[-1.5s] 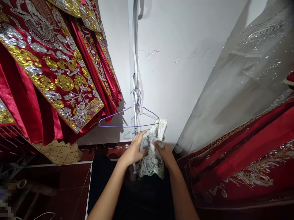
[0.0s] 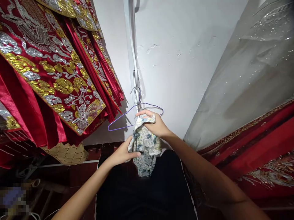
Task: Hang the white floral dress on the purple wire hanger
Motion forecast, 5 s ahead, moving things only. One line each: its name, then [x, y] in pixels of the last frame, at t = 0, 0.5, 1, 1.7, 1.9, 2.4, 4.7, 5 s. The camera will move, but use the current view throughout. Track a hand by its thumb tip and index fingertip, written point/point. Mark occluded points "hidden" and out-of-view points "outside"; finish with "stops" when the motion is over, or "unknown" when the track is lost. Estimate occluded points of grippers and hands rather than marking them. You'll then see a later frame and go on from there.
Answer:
white floral dress: [146, 145] [137, 153] [139, 153] [138, 153] [137, 152] [138, 154] [151, 140] [139, 180]
purple wire hanger: [136, 114] [136, 114] [136, 114] [136, 114] [145, 117] [147, 117] [148, 104] [127, 142]
left hand: [141, 154]/[141, 139] [122, 150]/[127, 154] [107, 152]/[107, 154] [107, 127]/[103, 133] [106, 121]/[103, 125] [126, 114]/[129, 111] [132, 114]/[134, 114] [136, 135]/[137, 138]
right hand: [143, 123]/[137, 117] [142, 120]/[138, 116] [148, 127]/[143, 122] [152, 131]/[152, 130] [151, 132]/[152, 132] [153, 137]/[149, 129] unknown

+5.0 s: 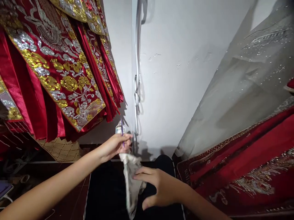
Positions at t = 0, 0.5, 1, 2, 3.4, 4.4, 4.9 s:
white floral dress: [131, 178] [115, 158] [138, 135] [136, 134] [147, 142] [144, 159] [149, 172]
purple wire hanger: [123, 142] [110, 138] [133, 105] [135, 114] [142, 119] [137, 117] [137, 117]
left hand: [132, 135]/[133, 139] [112, 134]/[108, 141] [127, 137]/[130, 127] [139, 136]/[135, 132] [133, 118]/[132, 113] [147, 158]/[145, 152] [140, 165]/[144, 155]
right hand: [144, 203]/[135, 179] [143, 139]/[141, 135] [164, 103]/[159, 109] [138, 155]/[133, 154] [188, 139]/[186, 146] [148, 137]/[145, 144] [146, 171]/[149, 172]

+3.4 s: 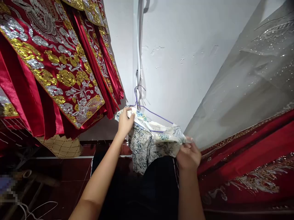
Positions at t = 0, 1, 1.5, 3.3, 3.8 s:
white floral dress: [148, 139] [145, 157] [150, 171] [129, 149] [134, 148]
left hand: [134, 115]/[132, 110] [148, 156]/[146, 150] [140, 163]/[145, 152] unknown
right hand: [190, 137]/[188, 144] [149, 135]/[146, 141] [148, 169]/[150, 170] [145, 129]/[146, 131] [152, 133]/[149, 123]

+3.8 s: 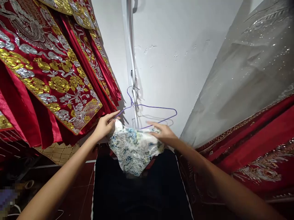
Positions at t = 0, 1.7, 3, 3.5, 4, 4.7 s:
white floral dress: [135, 149] [139, 140] [131, 159] [140, 136] [141, 136] [143, 136]
purple wire hanger: [142, 115] [134, 111] [116, 140] [138, 105] [141, 108] [141, 108]
left hand: [116, 120]/[120, 113] [116, 117]/[116, 115] [114, 128]/[114, 130] [137, 140]/[140, 129] [141, 147]/[144, 145] [141, 123]/[134, 117]

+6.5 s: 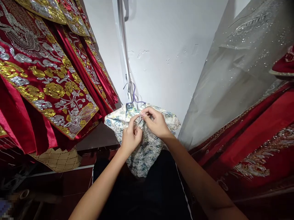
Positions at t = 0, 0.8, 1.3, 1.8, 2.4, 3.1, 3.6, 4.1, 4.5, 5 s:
white floral dress: [143, 139] [144, 135] [151, 139] [149, 148] [145, 163] [134, 150] [133, 148] [137, 149] [143, 141] [144, 139]
purple wire hanger: [137, 106] [137, 106] [148, 113] [126, 110] [126, 110] [126, 110] [126, 110] [145, 109] [140, 106] [132, 107]
left hand: [141, 129]/[141, 117] [140, 131]/[137, 130] [126, 114]/[125, 115] unknown
right hand: [142, 114]/[141, 116] [147, 106]/[146, 108] [195, 138]/[193, 141] [153, 143]/[148, 142] [147, 142]/[142, 147] [142, 126]/[136, 119] [151, 125]/[153, 128] [153, 132]/[148, 132] [169, 119]/[171, 104] unknown

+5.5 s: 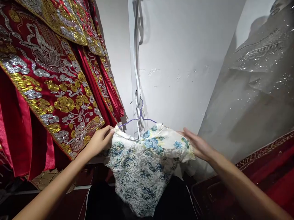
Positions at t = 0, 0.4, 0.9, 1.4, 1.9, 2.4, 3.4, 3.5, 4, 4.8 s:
white floral dress: [146, 164] [155, 157] [137, 181] [139, 173] [141, 154] [143, 153] [145, 156] [147, 156] [144, 160] [147, 153]
purple wire hanger: [142, 126] [158, 113] [133, 170] [127, 136] [135, 119] [141, 122] stops
left hand: [115, 131]/[117, 132] [122, 126]/[124, 121] [134, 174]/[134, 174] [107, 133]/[109, 126] [137, 151]/[131, 145] [131, 147]/[133, 149] [146, 139]/[135, 138] [145, 123]/[132, 122] [144, 127]/[134, 125] [147, 149]/[142, 135]
right hand: [179, 128]/[169, 134] [197, 132]/[189, 130] [162, 178]/[155, 168] [166, 129]/[163, 131] [176, 116]/[173, 117] [185, 152]/[184, 147] [151, 172]/[152, 177] [153, 173]/[155, 178] [155, 134]/[153, 122] [176, 109]/[171, 114]

